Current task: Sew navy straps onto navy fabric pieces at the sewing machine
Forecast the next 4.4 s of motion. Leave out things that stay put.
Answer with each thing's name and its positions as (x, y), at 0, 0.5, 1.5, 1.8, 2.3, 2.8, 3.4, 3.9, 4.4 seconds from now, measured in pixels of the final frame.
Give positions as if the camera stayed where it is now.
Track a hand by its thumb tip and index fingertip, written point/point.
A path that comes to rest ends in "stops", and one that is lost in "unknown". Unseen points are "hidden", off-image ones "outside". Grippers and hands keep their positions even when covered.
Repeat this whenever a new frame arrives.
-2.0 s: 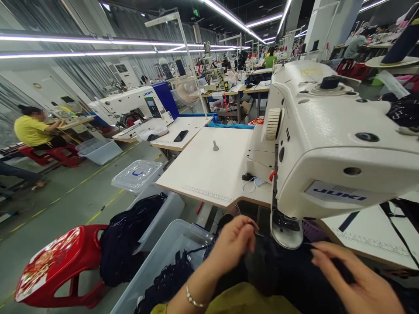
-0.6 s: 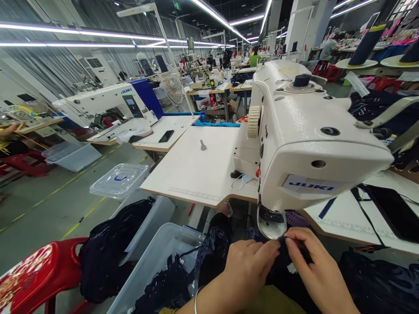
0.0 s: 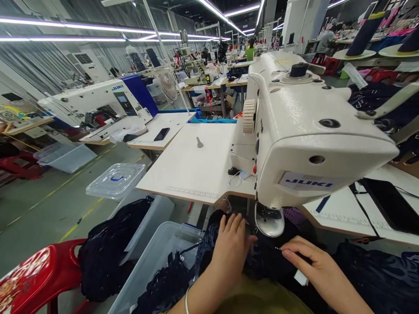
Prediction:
navy patterned fabric piece: (268, 260) (270, 264) (279, 268) (279, 270) (281, 272) (286, 276) (276, 252) (283, 248) (286, 249)
navy strap with slider: (275, 249) (274, 248) (289, 239) (293, 245) (299, 247) (314, 264) (287, 216) (280, 216) hidden
left hand: (260, 242)/(258, 234) (273, 257)/(271, 257) (276, 260)/(275, 266) (277, 263)/(281, 269) (278, 261)/(279, 267) (283, 264)/(284, 266) (270, 226)/(272, 219) (270, 239)/(279, 229) (278, 234)/(275, 216)
right hand: (282, 251)/(280, 258) (278, 248)/(269, 250) (283, 249)/(278, 248) (283, 255)/(281, 253) (286, 256)/(283, 255) (292, 263)/(294, 269) (279, 222)/(279, 222) (281, 206)/(277, 202) (278, 198)/(272, 200)

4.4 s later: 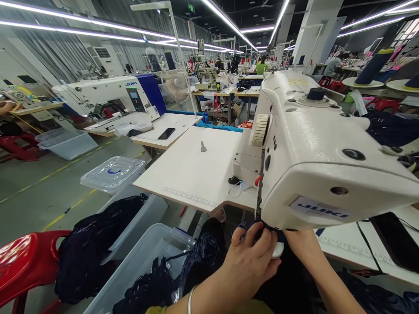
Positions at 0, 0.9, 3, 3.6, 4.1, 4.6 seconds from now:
navy patterned fabric piece: (285, 275) (289, 267) outside outside stops
navy patterned fabric piece: hidden hidden (228, 250) (288, 288) (247, 274) (271, 275)
navy strap with slider: hidden hidden hidden hidden (281, 299) (282, 266)
left hand: (277, 256)/(275, 236) (280, 253)/(274, 232) (252, 274)/(251, 281) (248, 237)/(250, 237) (276, 291)/(279, 287) (296, 290)/(287, 307)
right hand: (280, 216)/(272, 217) (277, 215)/(266, 211) outside outside (262, 292)/(250, 274) unknown

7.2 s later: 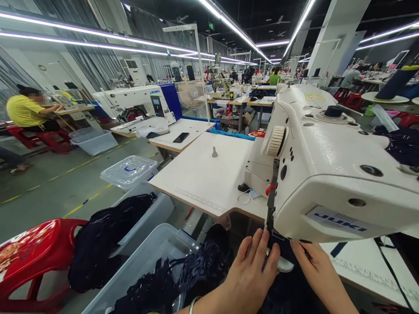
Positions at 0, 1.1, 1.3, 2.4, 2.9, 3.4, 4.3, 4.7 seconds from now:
navy patterned fabric piece: (288, 288) (274, 277) (274, 277) (289, 289) (297, 284) (300, 288) (299, 291) (298, 294)
navy strap with slider: (338, 249) (338, 249) (338, 249) (338, 249) (341, 245) (342, 241) (307, 244) (302, 242)
left hand: (276, 267)/(278, 245) (221, 230)/(227, 229) (231, 235)/(240, 230) (270, 271)/(283, 251) (271, 261)/(282, 247) (274, 260)/(287, 249) (292, 278)/(288, 260) (283, 275)/(290, 269)
right hand: (291, 242)/(288, 248) (307, 266)/(303, 271) (286, 246)/(287, 254) (294, 236)/(293, 245) (334, 235)/(334, 240) (345, 248)/(343, 248) (308, 237)/(307, 244) (298, 239)/(301, 248)

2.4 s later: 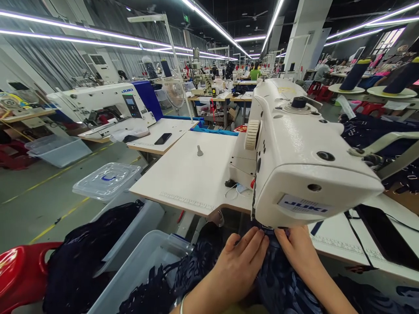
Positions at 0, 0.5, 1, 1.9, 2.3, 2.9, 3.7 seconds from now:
navy patterned fabric piece: (275, 275) (282, 269) (284, 272) (284, 275) (282, 278) (278, 278) (278, 275)
navy strap with slider: (316, 228) (319, 225) (320, 221) (289, 230) (285, 229) (276, 230) (276, 231)
left hand: (257, 261)/(268, 240) (257, 251)/(267, 237) (260, 250)/(271, 238) (277, 264)/(273, 248) (268, 264)/(275, 256) (262, 265)/(275, 253) (269, 260)/(276, 250)
right hand: (278, 224)/(277, 233) (313, 217)/(314, 221) (323, 227)/(322, 227) (289, 223)/(289, 229) (281, 227)/(285, 234) (276, 227)/(276, 225) (279, 229)/(276, 225)

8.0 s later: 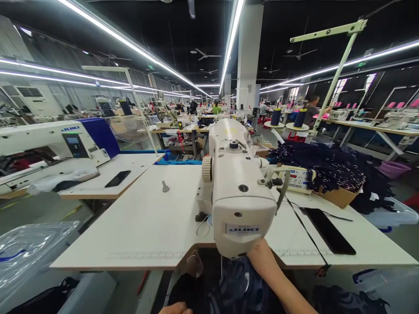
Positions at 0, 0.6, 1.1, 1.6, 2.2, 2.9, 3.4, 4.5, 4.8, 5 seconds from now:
navy patterned fabric piece: (239, 286) (243, 305) outside outside outside outside outside outside outside outside
navy strap with slider: hidden (297, 238) (274, 269) (247, 301) (248, 306) (260, 297) (255, 288) (265, 285) (252, 274) (247, 267)
right hand: (239, 239)/(234, 238) (317, 226)/(319, 235) (278, 271)/(270, 264) (248, 304)/(247, 307) (250, 306)/outside (253, 304)/(247, 288) outside/(255, 313) (250, 300)/(249, 303) (244, 286)/(241, 282) (246, 268)/(255, 277)

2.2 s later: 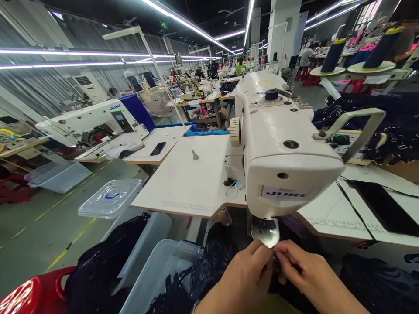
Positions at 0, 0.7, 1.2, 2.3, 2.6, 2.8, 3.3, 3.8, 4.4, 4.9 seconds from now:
navy patterned fabric piece: (275, 281) (276, 276) (275, 274) (274, 275) (269, 264) (268, 262) (282, 262) (287, 263) (286, 270) (282, 277)
navy strap with slider: (275, 255) (289, 251) (283, 243) (295, 243) (280, 232) (276, 226) (276, 225) (280, 226) (285, 227) (308, 253)
left hand: (268, 261)/(277, 266) (276, 267)/(264, 262) (276, 260)/(263, 257) (274, 264)/(267, 261) (268, 251)/(258, 243) (255, 243)/(244, 228) (268, 253)/(278, 242) (273, 247)/(273, 231) (281, 251)/(277, 244) (274, 249)/(274, 245)
right hand: (277, 255)/(273, 261) (280, 255)/(275, 242) (291, 271)/(282, 261) (278, 251)/(277, 253) (271, 240)/(268, 236) (274, 227)/(283, 234) (278, 217)/(278, 222) (274, 209)/(266, 209) (281, 236)/(285, 245) (289, 255)/(284, 256)

